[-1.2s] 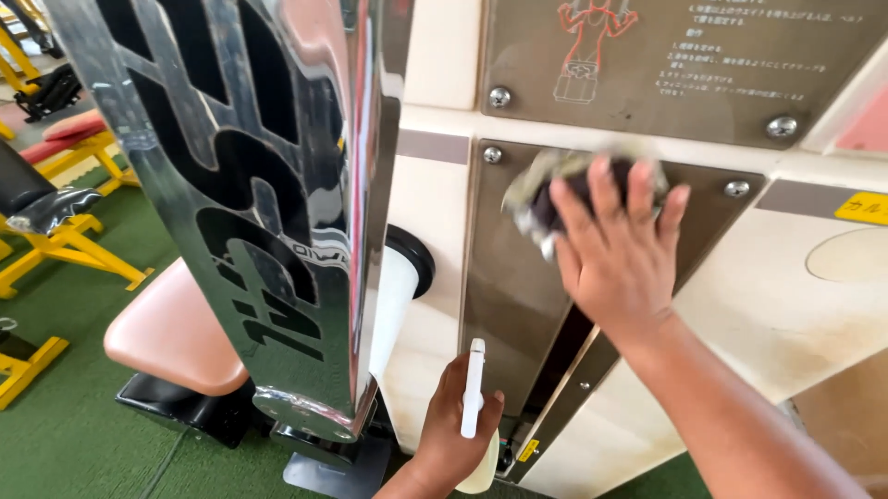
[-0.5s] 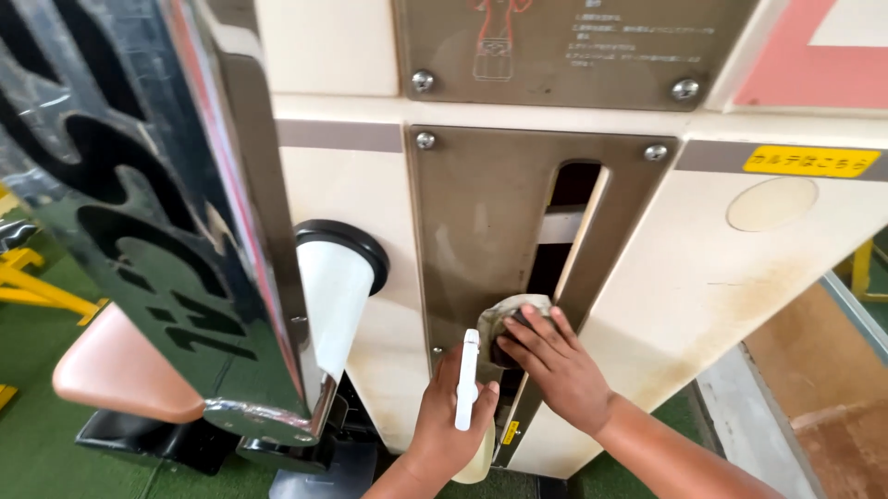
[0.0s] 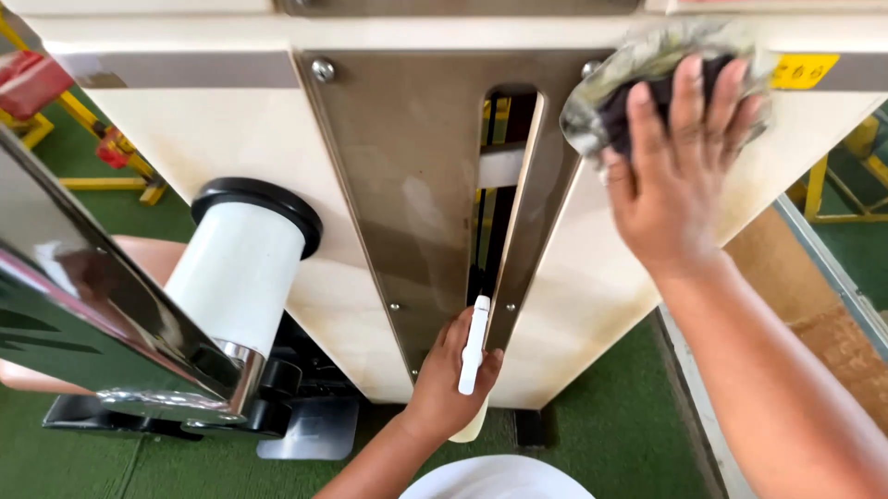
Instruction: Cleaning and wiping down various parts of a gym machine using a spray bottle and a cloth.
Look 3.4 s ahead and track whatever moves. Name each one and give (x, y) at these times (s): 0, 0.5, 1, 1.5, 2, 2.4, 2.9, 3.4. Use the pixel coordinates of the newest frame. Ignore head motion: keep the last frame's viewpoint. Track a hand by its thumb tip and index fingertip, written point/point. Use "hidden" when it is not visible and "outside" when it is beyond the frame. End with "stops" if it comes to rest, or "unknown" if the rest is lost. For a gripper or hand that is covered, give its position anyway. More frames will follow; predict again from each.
crumpled grey and dark cleaning cloth: (663, 94) (536, 310) (439, 240) (368, 190) (348, 268) (344, 203) (269, 103) (329, 182)
spray bottle with white trigger head: (472, 363) (470, 385) (407, 402) (362, 409) (340, 396) (328, 366) (341, 364) (348, 390)
left hand: (496, 355)/(480, 311) (492, 372)/(472, 329) (421, 385)/(385, 347) (379, 392)/(340, 357) (357, 380)/(322, 346) (346, 345)/(313, 305) (364, 346)/(323, 306) (367, 370)/(330, 329)
right hand: (617, 151)/(637, 97) (552, 330)/(507, 315) (452, 275)/(411, 262) (356, 234)/(326, 199) (349, 302)/(307, 292) (353, 244)/(303, 224) (225, 171)/(205, 155) (318, 223)/(279, 199)

